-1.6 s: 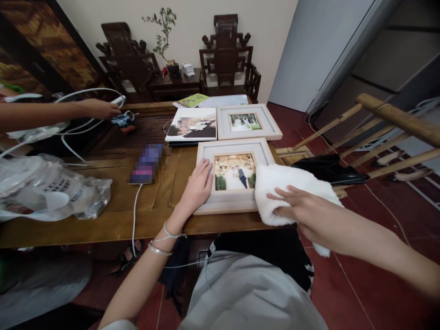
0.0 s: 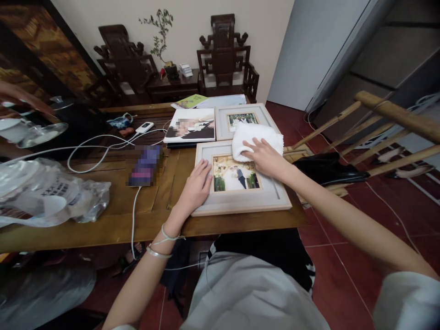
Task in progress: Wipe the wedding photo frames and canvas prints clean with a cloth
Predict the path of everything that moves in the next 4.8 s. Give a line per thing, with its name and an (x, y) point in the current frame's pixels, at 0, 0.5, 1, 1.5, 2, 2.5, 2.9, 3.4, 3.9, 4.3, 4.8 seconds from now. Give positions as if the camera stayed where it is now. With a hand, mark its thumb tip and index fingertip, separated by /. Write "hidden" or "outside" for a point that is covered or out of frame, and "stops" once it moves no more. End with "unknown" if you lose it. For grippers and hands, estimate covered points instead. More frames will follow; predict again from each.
white fluffy cloth: (257, 143) (271, 191) (257, 150) (262, 185) (257, 157) (257, 179) (252, 147) (253, 192) (230, 152) (257, 181) (240, 181)
left hand: (211, 175)/(213, 166) (212, 175)/(213, 166) (211, 175)/(213, 165) (211, 175)/(213, 165) (211, 175)/(214, 165) (212, 174)/(213, 166) (211, 174)/(213, 166) (212, 173)/(214, 166) (206, 169)/(204, 150) (212, 170)/(212, 164) (210, 170)/(213, 164)
right hand: (259, 160)/(241, 154) (282, 214)/(248, 207) (256, 167)/(240, 162) (273, 208)/(241, 203) (259, 173)/(240, 169) (263, 198)/(234, 192) (252, 162)/(235, 159) (260, 213)/(230, 210) (217, 170)/(208, 169) (255, 203)/(235, 204) (233, 204)/(217, 205)

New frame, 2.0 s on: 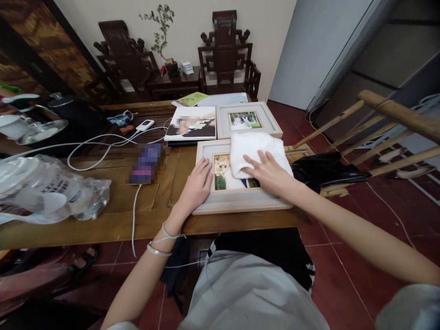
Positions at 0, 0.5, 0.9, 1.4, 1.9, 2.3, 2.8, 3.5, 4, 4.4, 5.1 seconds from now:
white fluffy cloth: (258, 156) (258, 178) (253, 146) (254, 190) (231, 150) (258, 180) (241, 180) (278, 145) (225, 140) (279, 143) (273, 151)
left hand: (212, 173)/(214, 164) (212, 172)/(214, 164) (212, 173)/(214, 164) (212, 171)/(214, 164) (207, 168)/(205, 149) (212, 168)/(213, 162) stops
right hand: (260, 172)/(240, 168) (264, 197)/(235, 190) (253, 161)/(235, 157) (261, 212)/(230, 209) (218, 169)/(209, 168) (256, 202)/(235, 203) (234, 203)/(218, 204) (277, 160)/(257, 157) (216, 152)/(207, 154) (276, 155)/(261, 159) (277, 169)/(252, 165)

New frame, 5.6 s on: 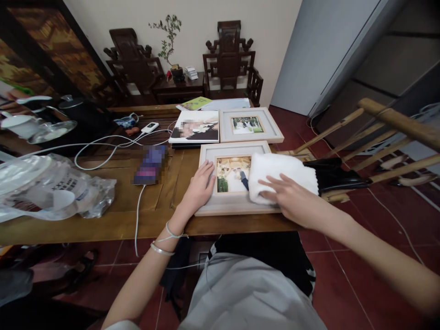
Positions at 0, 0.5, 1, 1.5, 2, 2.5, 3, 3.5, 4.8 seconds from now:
white fluffy cloth: (280, 179) (263, 145) (278, 190) (260, 142) (272, 183) (257, 151) (268, 192) (255, 146) (225, 138)
right hand: (282, 200)/(257, 193) (268, 162)/(247, 153) (283, 211)/(254, 203) (265, 158)/(243, 150) (275, 205)/(252, 200) (261, 167)/(239, 162) (275, 218)/(245, 212) (255, 163)/(235, 153) (220, 150)/(205, 143)

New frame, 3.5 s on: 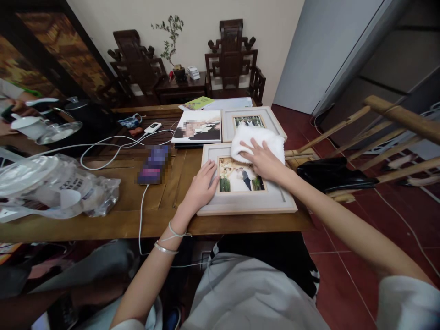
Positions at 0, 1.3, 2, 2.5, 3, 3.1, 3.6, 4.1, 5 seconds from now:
white fluffy cloth: (258, 146) (227, 138) (284, 157) (272, 176) (267, 166) (272, 184) (259, 153) (270, 196) (259, 181)
right hand: (257, 163)/(238, 153) (222, 150)/(207, 143) (281, 172)/(265, 172) (275, 195)/(248, 188) (266, 181)/(246, 177) (274, 203)/(248, 199) (259, 169)/(240, 162) (270, 220)/(245, 216) (258, 197)/(235, 196)

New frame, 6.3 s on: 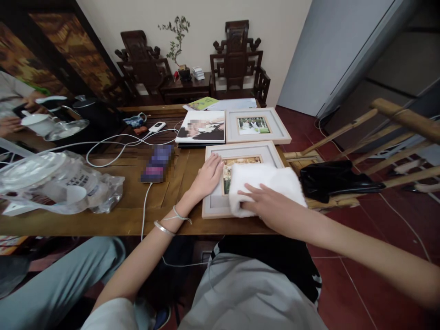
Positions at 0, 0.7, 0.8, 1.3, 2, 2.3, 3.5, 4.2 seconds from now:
white fluffy cloth: (265, 190) (266, 191) (284, 189) (252, 188) (284, 151) (288, 168) (275, 201) (265, 164)
right hand: (261, 207)/(242, 208) (257, 210)/(239, 207) (277, 208)/(255, 205) (244, 209)/(227, 208) (283, 170)/(267, 163) (281, 188)/(265, 181) (285, 227)/(250, 217) (268, 178)/(243, 175)

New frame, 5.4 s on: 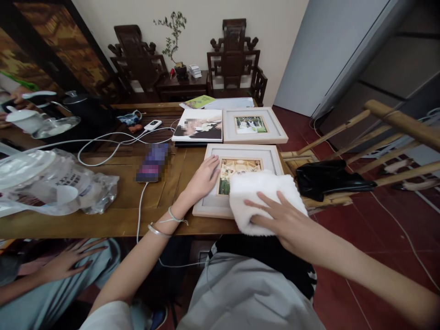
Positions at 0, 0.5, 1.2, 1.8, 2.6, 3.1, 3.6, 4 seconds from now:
white fluffy cloth: (266, 202) (264, 157) (263, 147) (266, 203) (240, 144) (294, 171) (279, 149) (290, 198)
right hand: (289, 228)/(247, 222) (267, 172)/(244, 167) (266, 163)/(243, 153) (284, 231)/(240, 222) (241, 156)/(223, 154) (291, 189)/(268, 185) (281, 165)/(261, 156) (296, 221)/(262, 211)

